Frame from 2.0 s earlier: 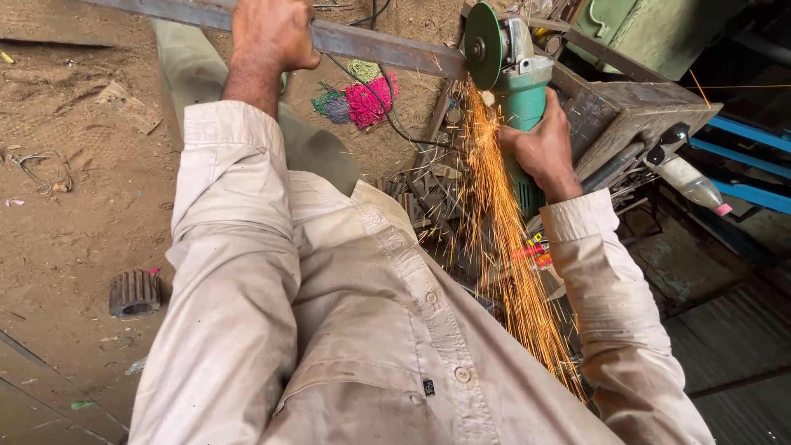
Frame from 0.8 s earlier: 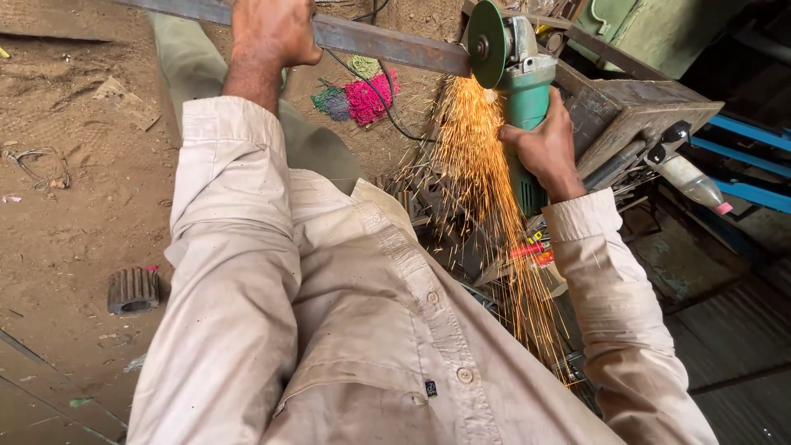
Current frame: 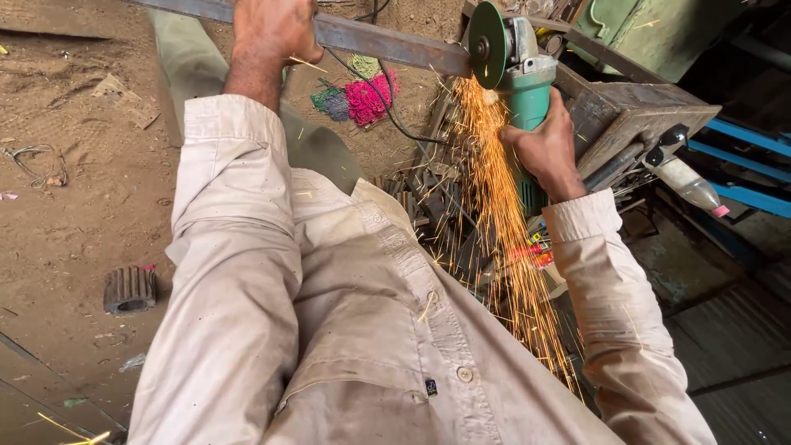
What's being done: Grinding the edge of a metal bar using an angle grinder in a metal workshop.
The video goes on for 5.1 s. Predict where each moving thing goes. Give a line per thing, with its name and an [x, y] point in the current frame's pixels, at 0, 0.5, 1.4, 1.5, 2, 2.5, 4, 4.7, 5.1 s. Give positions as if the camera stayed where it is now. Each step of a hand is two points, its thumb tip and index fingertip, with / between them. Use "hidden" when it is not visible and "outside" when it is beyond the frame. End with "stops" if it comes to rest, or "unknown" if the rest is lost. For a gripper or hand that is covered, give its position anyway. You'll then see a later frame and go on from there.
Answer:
green angle grinder: [523, 99] [525, 101] [524, 102] [524, 102] [525, 98] [526, 102] [522, 118] [522, 135] [546, 156]
right hand: [505, 133]/[534, 90] [503, 135]/[536, 91] [503, 132]/[533, 92] [503, 133]/[536, 90] [505, 131]/[537, 89] [506, 133]/[538, 90] [503, 145]/[535, 105] [505, 159]/[533, 121] [519, 184]/[548, 154]

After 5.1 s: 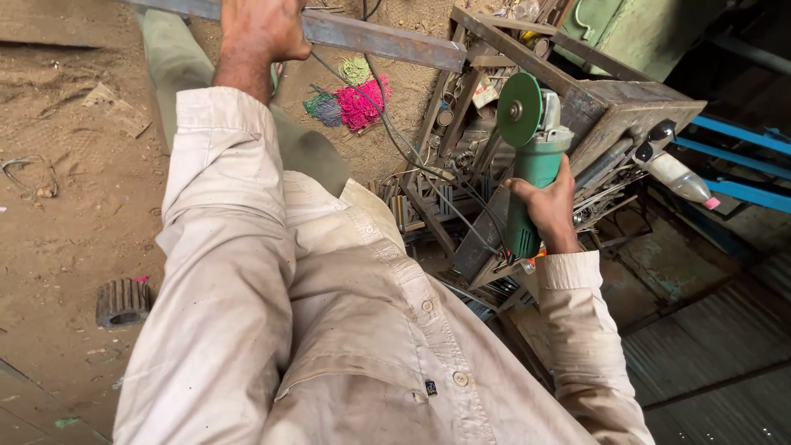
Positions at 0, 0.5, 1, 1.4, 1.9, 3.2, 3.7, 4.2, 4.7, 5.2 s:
green angle grinder: [535, 157] [516, 125] [507, 118] [507, 111] [508, 99] stops
left hand: [295, 45]/[293, 12] [296, 48]/[292, 19] [293, 50]/[289, 22] [296, 53]/[290, 29] [297, 50]/[291, 28] [298, 49]/[295, 26] [298, 51]/[294, 23] stops
right hand: [509, 186]/[537, 155] [494, 153]/[522, 117] [489, 147]/[520, 105] [489, 141]/[520, 100] [493, 131]/[521, 91] stops

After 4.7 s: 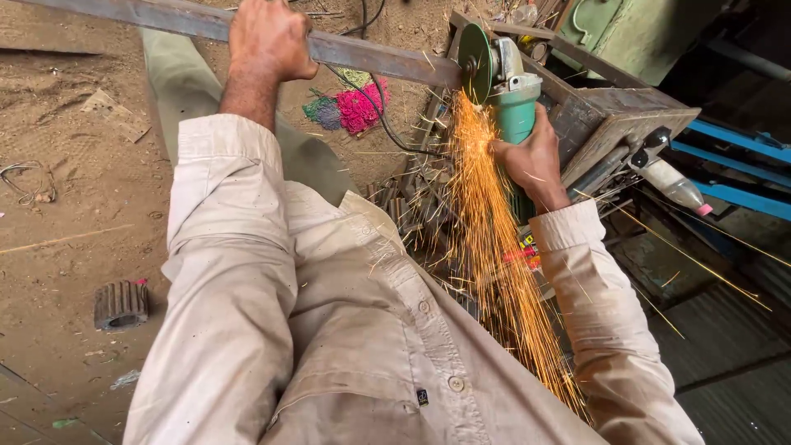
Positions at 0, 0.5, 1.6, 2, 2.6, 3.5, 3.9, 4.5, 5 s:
green angle grinder: [512, 114] [511, 112] [511, 113] [511, 132] [580, 228] [513, 264] [509, 252] [513, 254] [524, 262]
long grey metal bar: [236, 27] [235, 27] [234, 29] [231, 30] [218, 16] [279, 50] [397, 39] [552, 32] outside
left hand: [303, 60]/[302, 33] [303, 62]/[301, 34] [301, 62]/[297, 36] [297, 64]/[291, 37] [275, 42]/[278, 21] [277, 81]/[254, 43] [387, 105]/[344, 48] [560, 66]/outside outside
right hand: [495, 144]/[522, 105] [492, 143]/[521, 102] [493, 143]/[521, 101] [490, 162]/[517, 125] [562, 230]/[562, 222] [508, 264]/[505, 255] [505, 253]/[499, 242] [510, 251]/[503, 240] [518, 262]/[518, 253]

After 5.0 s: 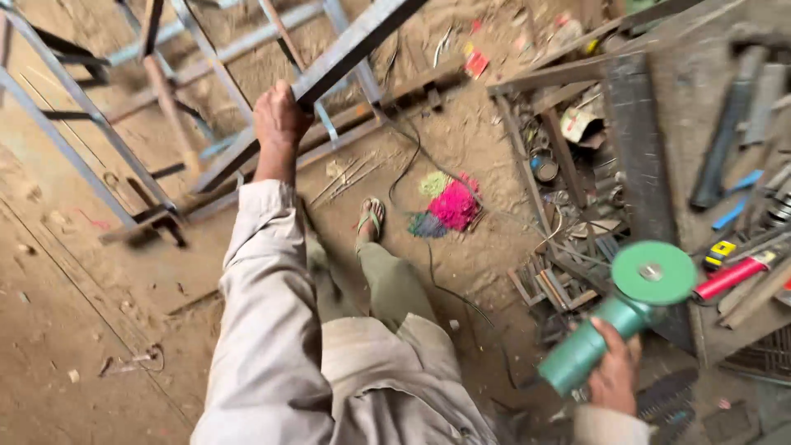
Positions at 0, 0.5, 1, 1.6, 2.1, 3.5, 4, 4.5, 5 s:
green angle grinder: [615, 318] [603, 318] [511, 152] [438, 66] [441, 65] [433, 54] [426, 51] [423, 48] [427, 55]
long grey metal bar: [309, 87] [297, 114] [287, 117] [250, 126] stops
left hand: [310, 104]/[291, 99] [289, 104]/[286, 100] [316, 108]/[287, 92] [306, 110]/[275, 106] [307, 112]/[277, 109] [307, 109]/[280, 104] stops
right hand: [596, 323]/[609, 308] [578, 322]/[596, 310] [485, 173]/[512, 146] [430, 93]/[450, 49] [435, 91]/[460, 43] [425, 82]/[444, 40] [421, 79]/[437, 39] [417, 75]/[437, 27] [422, 79]/[439, 41]

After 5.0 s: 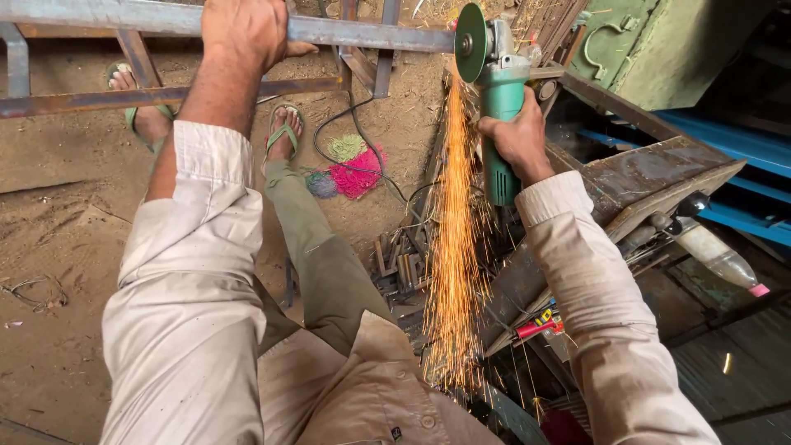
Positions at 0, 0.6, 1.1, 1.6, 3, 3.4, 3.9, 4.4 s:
green angle grinder: [499, 96] [539, 107] [530, 203] [513, 246] [484, 279] [488, 274] [496, 257] [494, 257]
long grey metal bar: [218, 22] [214, 21] [188, 28] hidden [248, 209] [208, 128] [235, 105] [197, 55]
left hand: [313, 47]/[272, 6] [315, 53]/[266, 16] [235, 55]/[209, 29] unknown
right hand: [484, 121]/[514, 86] [513, 129]/[536, 101] [509, 215]/[528, 194] [496, 249]/[511, 233] [469, 282]/[482, 268] [471, 279]/[489, 263] [475, 269]/[497, 245] [474, 271]/[498, 248]

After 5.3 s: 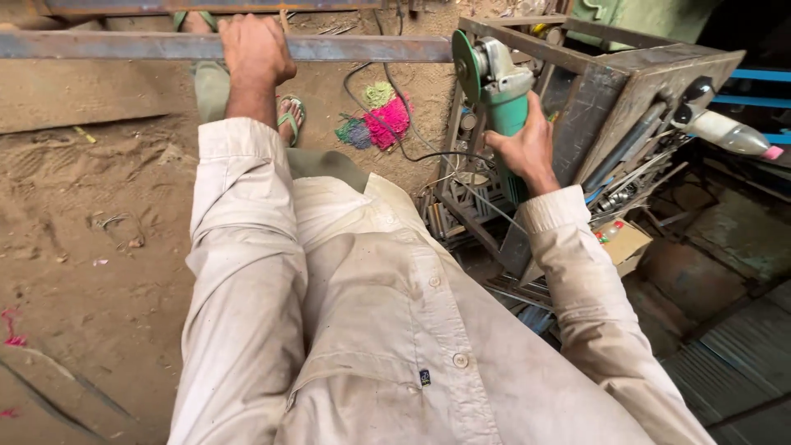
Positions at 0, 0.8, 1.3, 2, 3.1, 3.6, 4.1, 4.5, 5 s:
green angle grinder: [504, 109] [508, 96] [509, 87] [512, 105] [512, 90] [509, 82] [533, 149] [498, 139] [477, 129]
long grey metal bar: [222, 47] [233, 43] [233, 38] [231, 38] [233, 38] [234, 40] [228, 45] [250, 48] [259, 51]
right hand: [490, 134]/[520, 91] [494, 126]/[525, 75] [494, 121]/[525, 74] [503, 134]/[528, 89] [499, 122]/[528, 72] [497, 119]/[524, 69] [511, 169]/[539, 148] [483, 155]/[515, 128] [471, 151]/[500, 115]

